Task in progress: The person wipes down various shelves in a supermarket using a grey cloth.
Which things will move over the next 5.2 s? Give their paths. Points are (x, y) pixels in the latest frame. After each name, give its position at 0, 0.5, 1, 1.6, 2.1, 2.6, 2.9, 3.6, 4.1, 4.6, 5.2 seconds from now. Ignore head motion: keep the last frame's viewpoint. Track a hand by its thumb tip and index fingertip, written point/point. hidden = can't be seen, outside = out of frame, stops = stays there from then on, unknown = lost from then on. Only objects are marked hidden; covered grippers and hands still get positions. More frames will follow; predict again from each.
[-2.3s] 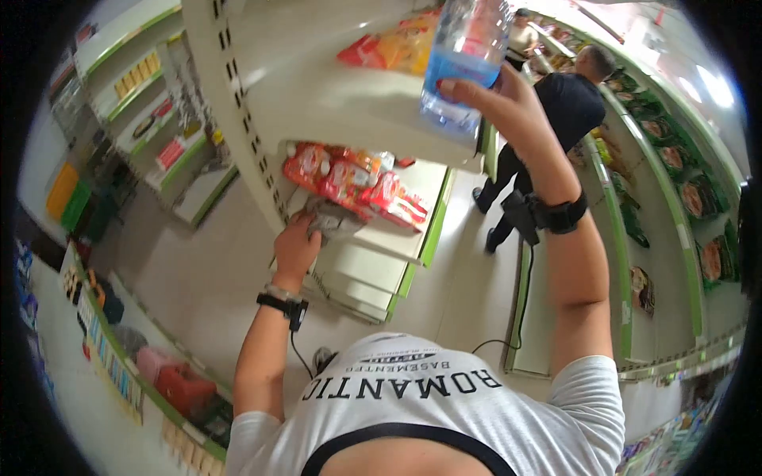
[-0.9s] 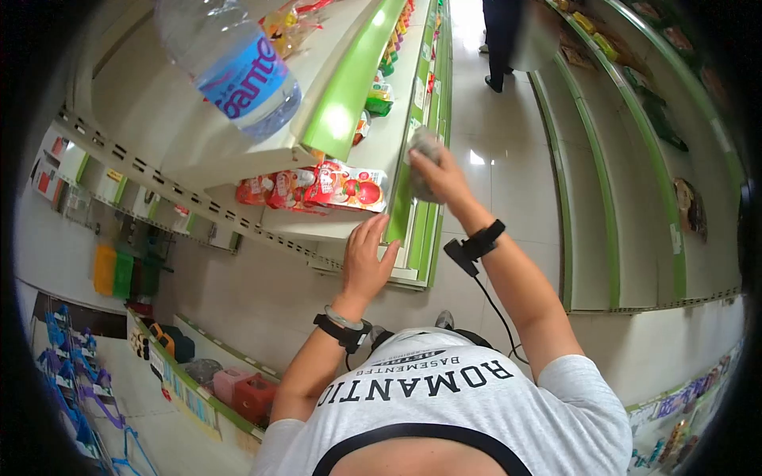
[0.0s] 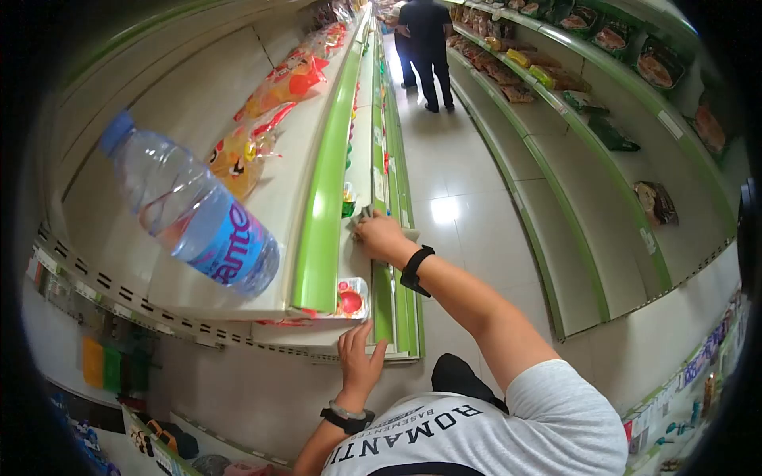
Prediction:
grey cloth: (363, 220) (365, 216) (361, 213) (390, 179) (363, 162) (373, 113) (367, 110) (358, 101) (355, 119) (353, 160) (358, 124)
left hand: (380, 343)/(367, 323) (373, 333)/(363, 325) (402, 248)/(375, 229) (380, 220)/(361, 215) (357, 214)/(350, 217) (357, 212)/(349, 218) (368, 193)/(359, 195) (368, 163)/(356, 166) (368, 158)/(357, 161) (373, 155)/(346, 152) (369, 165)/(352, 165)
right hand: (361, 240)/(360, 233) (366, 231)/(366, 226) (371, 231)/(366, 225) (377, 166)/(366, 162) (381, 167)/(360, 163) (376, 115)/(359, 113) (372, 111)/(366, 108) (364, 105)/(358, 99) (361, 127)/(360, 126) (373, 167)/(365, 166) (373, 126)/(364, 127)

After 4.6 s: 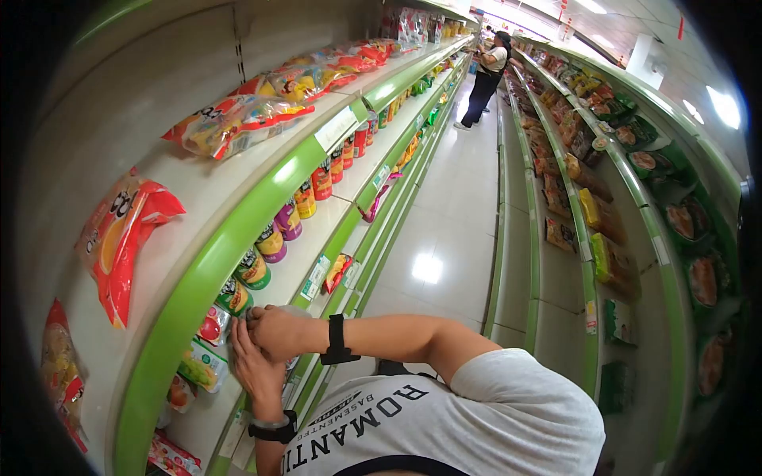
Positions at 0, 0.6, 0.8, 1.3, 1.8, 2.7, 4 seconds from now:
grey cloth: (252, 319) (305, 243) (332, 205) (295, 264) (336, 201) (358, 172) (377, 154)
left hand: (276, 336)/(238, 317) (271, 335)/(251, 323) (270, 335)/(252, 322) (271, 334)/(252, 322) (271, 330)/(252, 317) (269, 336)/(253, 320) (301, 301)/(288, 283)
right hand: (271, 347)/(265, 334) (323, 258)/(311, 251) (344, 221)/(336, 216) (317, 273)/(307, 267) (351, 208)/(340, 201) (362, 172)/(365, 163) (376, 154)/(378, 153)

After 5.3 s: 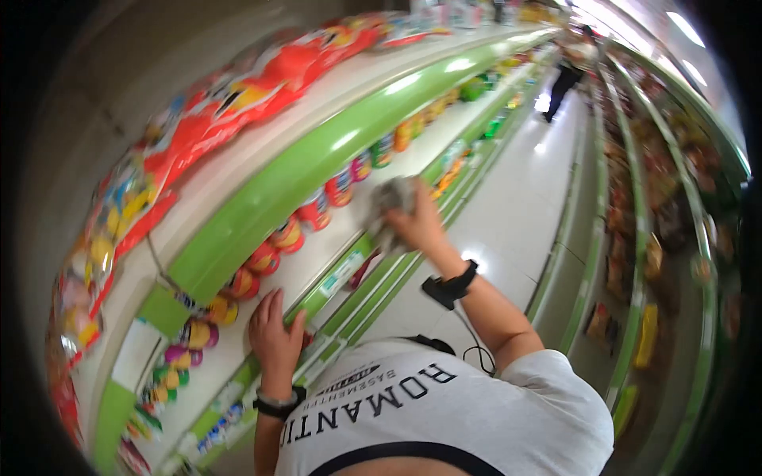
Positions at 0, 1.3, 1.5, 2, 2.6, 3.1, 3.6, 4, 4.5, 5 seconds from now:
grey cloth: (391, 209) (455, 127) (460, 121) (444, 135) (448, 132) (443, 134) (442, 135) (435, 136) (442, 141) (385, 209)
short pink chip can: (361, 165) (361, 165) (361, 165) (361, 165) (366, 154) (373, 159) (373, 151) (373, 151) (369, 157) (369, 157)
left hand: (302, 302)/(284, 279) (298, 294)/(286, 281) (298, 293)/(286, 281) (368, 230)/(358, 198) (397, 147)/(384, 105) (405, 142)/(392, 105) (395, 157)/(370, 112) (390, 158)/(363, 124) (331, 300)/(307, 273) (276, 337)/(248, 323)
right hand: (405, 193)/(423, 168) (457, 125)/(468, 119) (456, 119)/(468, 114) (440, 142)/(450, 135) (443, 141)/(451, 135) (442, 141)/(449, 134) (440, 142)/(449, 135) (438, 139)/(448, 134) (452, 127)/(454, 122) (400, 204)/(404, 184)

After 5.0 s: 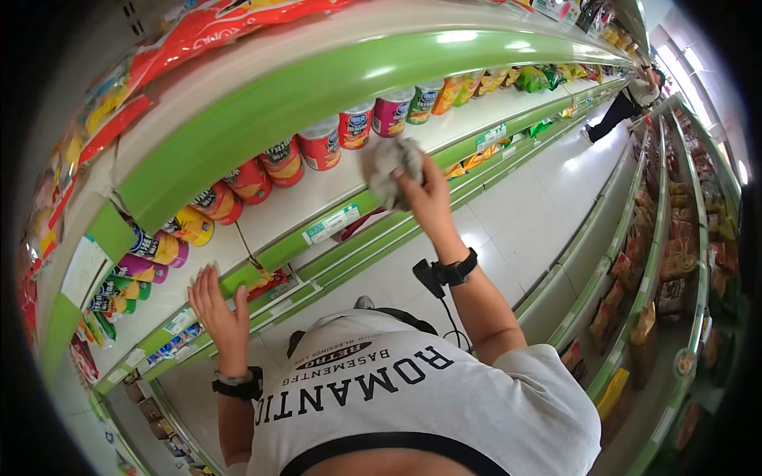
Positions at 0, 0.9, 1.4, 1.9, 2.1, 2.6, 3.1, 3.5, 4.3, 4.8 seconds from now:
clear water bottle with blue label: hidden hidden hidden hidden hidden hidden hidden hidden (98, 427) (111, 439)
grey cloth: (392, 171) (132, 230) (80, 304) (87, 388) (101, 362) (140, 405) (145, 458) (159, 469) (120, 416) (127, 415)
left hand: (242, 281)/(217, 260) (139, 385)/(118, 375) (87, 405)/(70, 401) unknown
right hand: (409, 170)/(420, 150) (164, 255)/(111, 203) (102, 322)/(61, 296) (95, 411)/(60, 367) (101, 384)/(78, 334) (136, 415)/(125, 394) (145, 464)/(139, 459) (149, 462)/(138, 451) (121, 416)/(106, 403) (125, 411)/(116, 400)

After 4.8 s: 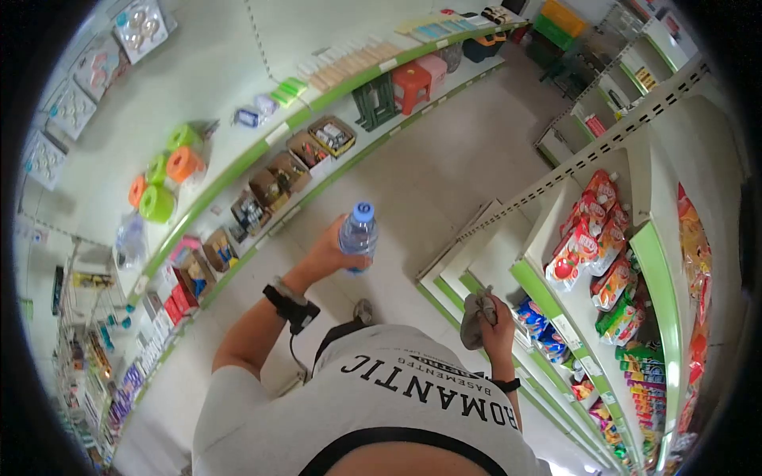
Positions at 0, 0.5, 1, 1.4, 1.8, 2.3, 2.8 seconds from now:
clear water bottle with blue label: (358, 236) (367, 183) (401, 82) (408, 31) (388, 20) (378, 22) (385, 27)
grey cloth: (477, 318) (471, 285) (480, 256) (494, 212) (504, 172) (512, 129) (504, 95)
left hand: (368, 268)/(365, 229) (379, 207)/(375, 174) (410, 89)/(402, 73) (416, 33)/(407, 26) (397, 21)/(381, 18) (387, 24)/(370, 20) (382, 31)/(369, 26)
right hand: (483, 313)/(493, 294) (480, 280)/(487, 281) (481, 256)/(481, 251) (502, 202)/(497, 196) (499, 145)/(505, 150) (508, 130)/(517, 128) (506, 94)/(515, 94)

